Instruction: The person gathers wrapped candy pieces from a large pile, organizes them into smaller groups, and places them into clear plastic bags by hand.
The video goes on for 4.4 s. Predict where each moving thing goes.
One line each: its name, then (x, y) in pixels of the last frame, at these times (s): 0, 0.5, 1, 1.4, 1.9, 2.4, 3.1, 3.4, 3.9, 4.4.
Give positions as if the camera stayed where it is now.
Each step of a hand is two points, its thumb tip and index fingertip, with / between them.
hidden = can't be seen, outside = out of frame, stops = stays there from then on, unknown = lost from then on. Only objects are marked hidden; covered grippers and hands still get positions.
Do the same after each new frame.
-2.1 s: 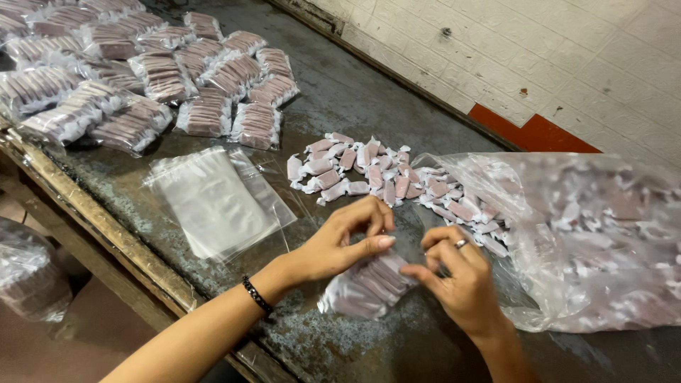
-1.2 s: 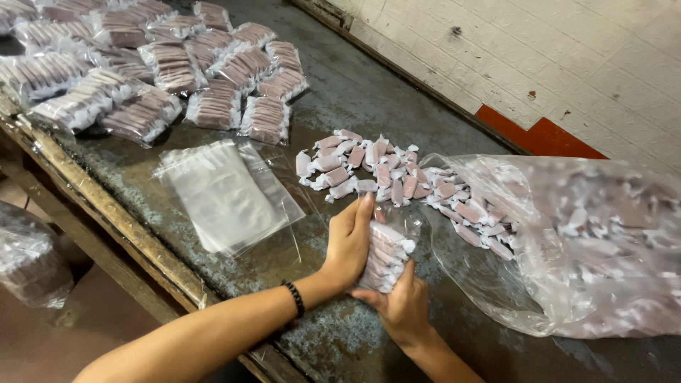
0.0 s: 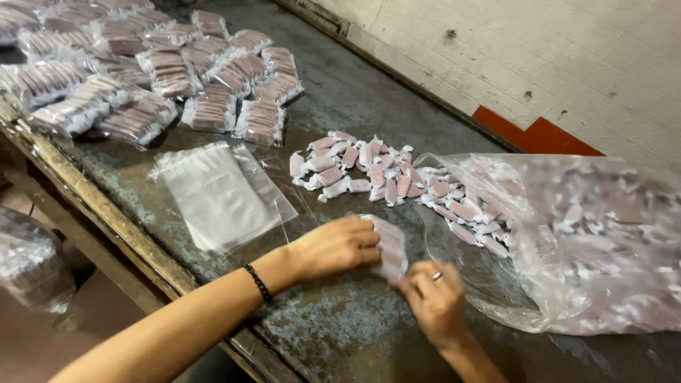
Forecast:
filled clear packet of pink candies: (385, 248) (398, 254) (384, 247) (393, 256) (422, 248) (294, 112) (223, 107) stops
small clear plastic bag: hidden hidden hidden hidden hidden hidden (236, 218) (342, 225) (395, 271) (269, 136)
left hand: (377, 268)/(377, 259) (378, 253)/(370, 256) (365, 245)/(362, 234) (371, 244)/(366, 218) (418, 259)/(428, 232) (284, 90)/(264, 84) (212, 221)/(219, 224) (336, 220)/(345, 214) (384, 241)/(389, 250) (250, 101)/(255, 111)
right hand: (392, 279)/(413, 286) (411, 270)/(410, 289) (378, 294)/(402, 266) (385, 277)/(398, 252) (419, 257)/(433, 240) (430, 253)/(407, 262) (421, 260)/(421, 247) (423, 271)/(431, 232) (398, 269)/(413, 289) (363, 206)/(364, 207)

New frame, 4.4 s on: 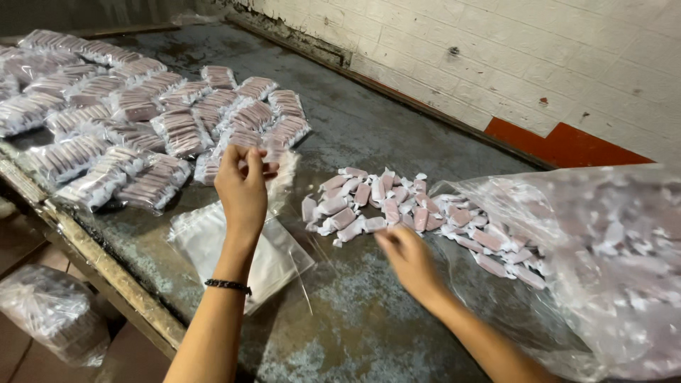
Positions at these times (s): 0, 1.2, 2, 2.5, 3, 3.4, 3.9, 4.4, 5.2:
small clear plastic bag: (275, 181) (315, 238) (401, 280) (394, 276) (338, 185) (323, 206) (327, 208) (331, 207) (364, 237)
bunch of wrapped pink candies: hidden (475, 358) (447, 352) (447, 352) (469, 347) (452, 336) (459, 337) (443, 331) (389, 295)
left hand: (253, 150)/(259, 159) (313, 231)/(285, 231) (374, 228)/(383, 224) (383, 230)/(351, 247) (313, 178)/(310, 184) (301, 170)/(281, 185) (306, 168)/(287, 180) (315, 174)/(297, 182) (350, 228)/(354, 223)
right hand: (376, 241)/(377, 241) (411, 336)/(401, 309) (444, 308)/(439, 322) (436, 310)/(435, 321) outside/(501, 372) (475, 371)/(466, 350) (470, 352)/(480, 353) (458, 348)/(458, 312) (385, 310)/(388, 265)

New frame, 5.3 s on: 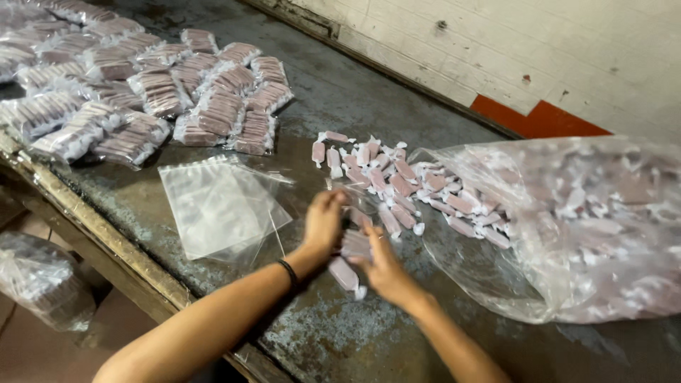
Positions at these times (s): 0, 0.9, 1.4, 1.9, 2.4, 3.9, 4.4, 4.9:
small clear plastic bag: (356, 207) (371, 211) (348, 192) (366, 206) (352, 196) (333, 191) (356, 221) (348, 207)
bunch of wrapped pink candies: (354, 247) (351, 255) (362, 240) (363, 243) (356, 247) (365, 241) (383, 244) (382, 226)
left hand: (343, 198)/(348, 199) (346, 195)/(356, 212) (319, 178)/(331, 184) (355, 216)/(359, 203) (334, 193)/(349, 199) (344, 229)/(344, 226) (363, 249)/(386, 206) (372, 256)/(403, 208)
right hand: (343, 261)/(356, 221) (338, 269)/(357, 226) (355, 254)/(363, 226) (353, 256)/(359, 215) (352, 262)/(358, 243) (358, 260)/(379, 234) (370, 260)/(386, 227) (388, 238)/(393, 218)

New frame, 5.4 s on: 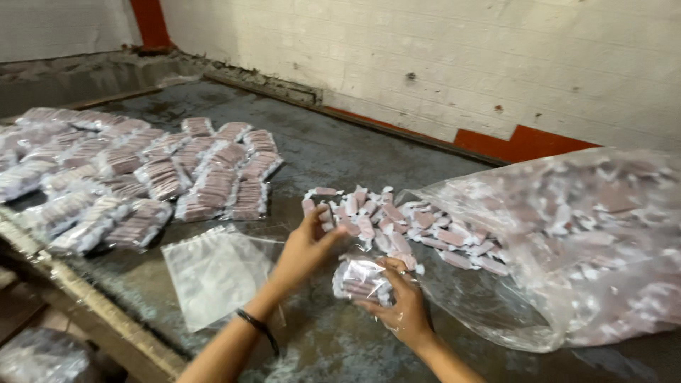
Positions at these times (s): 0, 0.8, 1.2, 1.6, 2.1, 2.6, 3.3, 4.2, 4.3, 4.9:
small clear plastic bag: (367, 282) (359, 299) (372, 278) (330, 240) (258, 176) (263, 178) (261, 180) (265, 181) (266, 181) (333, 234)
bunch of wrapped pink candies: (360, 281) (351, 293) (357, 278) (317, 245) (255, 209) (259, 210) (257, 212) (259, 211) (261, 211) (321, 244)
bunch of wrapped pink candies: hidden hidden hidden (392, 265) (389, 276) (382, 279) (386, 278) (359, 246) (359, 250) (379, 311)
left hand: (344, 229)/(330, 208) (350, 260)/(349, 279) (364, 278)/(365, 265) (321, 227)/(323, 233) (243, 188)/(256, 182) (245, 187)/(258, 182) (242, 186)/(255, 183) (245, 187)/(256, 184) (247, 189)/(257, 185) (322, 227)/(329, 225)
right hand: (358, 300)/(372, 267) (362, 305)/(355, 274) (383, 279)/(380, 250) (438, 236)/(433, 229) (399, 278)/(398, 272) (379, 282)/(391, 286) (387, 290)/(386, 276) (354, 257)/(368, 221) (357, 262)/(369, 238) (387, 325)/(384, 299)

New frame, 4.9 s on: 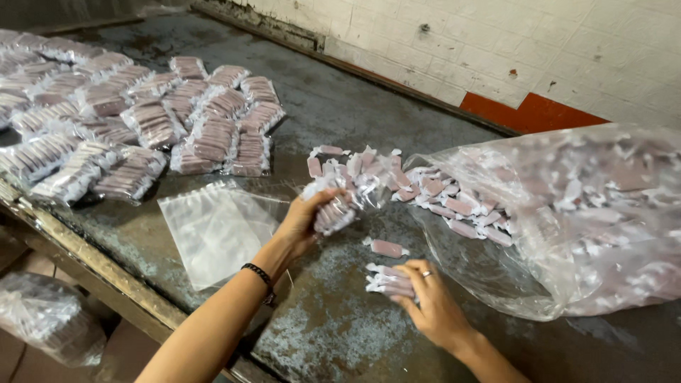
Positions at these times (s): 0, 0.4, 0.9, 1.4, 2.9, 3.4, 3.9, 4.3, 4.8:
small clear plastic bag: (346, 200) (373, 240) (380, 237) (379, 237) (332, 171) (307, 155) (302, 151) (319, 169) (351, 209)
bunch of wrapped pink candies: (332, 210) (370, 244) (373, 241) (372, 241) (317, 189) (296, 181) (293, 180) (306, 191) (338, 223)
bunch of wrapped pink candies: (389, 281) (379, 283) (371, 286) (370, 286) (372, 257) (357, 246) (325, 219) (351, 260) (351, 264)
left hand: (336, 192)/(340, 190) (384, 231)/(376, 228) (360, 211)/(389, 231) (362, 213)/(381, 223) (301, 167)/(320, 170) (274, 154)/(291, 154) (267, 152)/(293, 155) (291, 165)/(305, 164) (333, 197)/(343, 200)
right hand: (395, 294)/(393, 269) (374, 297)/(383, 266) (375, 299)/(370, 259) (374, 298)/(370, 259) (372, 272)/(370, 251) (362, 261)/(359, 239) (327, 237)/(331, 208) (358, 278)/(357, 247) (346, 276)/(350, 240)

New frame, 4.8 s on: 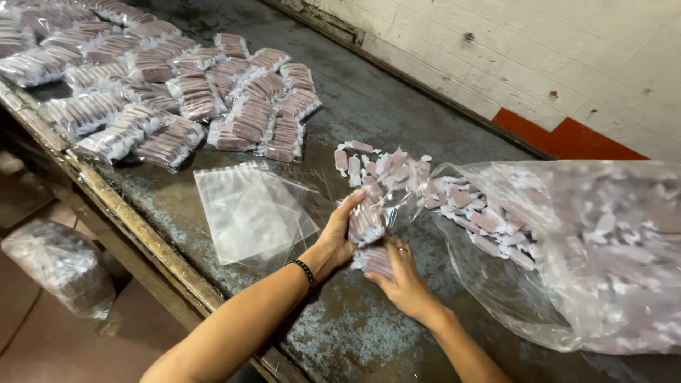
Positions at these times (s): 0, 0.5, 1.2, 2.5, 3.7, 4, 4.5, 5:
small clear plastic bag: (381, 207) (370, 196) (376, 198) (364, 195) (397, 235) (394, 228) (394, 225) (372, 195)
bunch of wrapped pink candies: (366, 219) (356, 210) (362, 212) (350, 211) (378, 234) (378, 228) (374, 225) (354, 204)
bunch of wrapped pink candies: (373, 262) (374, 256) (368, 257) (369, 266) (441, 236) (466, 228) (531, 225) (398, 258)
left hand: (366, 193)/(374, 198) (354, 185)/(362, 192) (359, 183)/(367, 194) (346, 178)/(357, 188) (392, 225)/(392, 208) (393, 216)/(394, 203) (387, 208)/(398, 211) (359, 179)/(376, 186)
right hand: (366, 272)/(374, 238) (371, 278)/(382, 233) (368, 274)/(374, 242) (375, 290)/(379, 271) (432, 265)/(447, 219) (446, 256)/(476, 212) (524, 250)/(547, 206) (400, 283)/(408, 247)

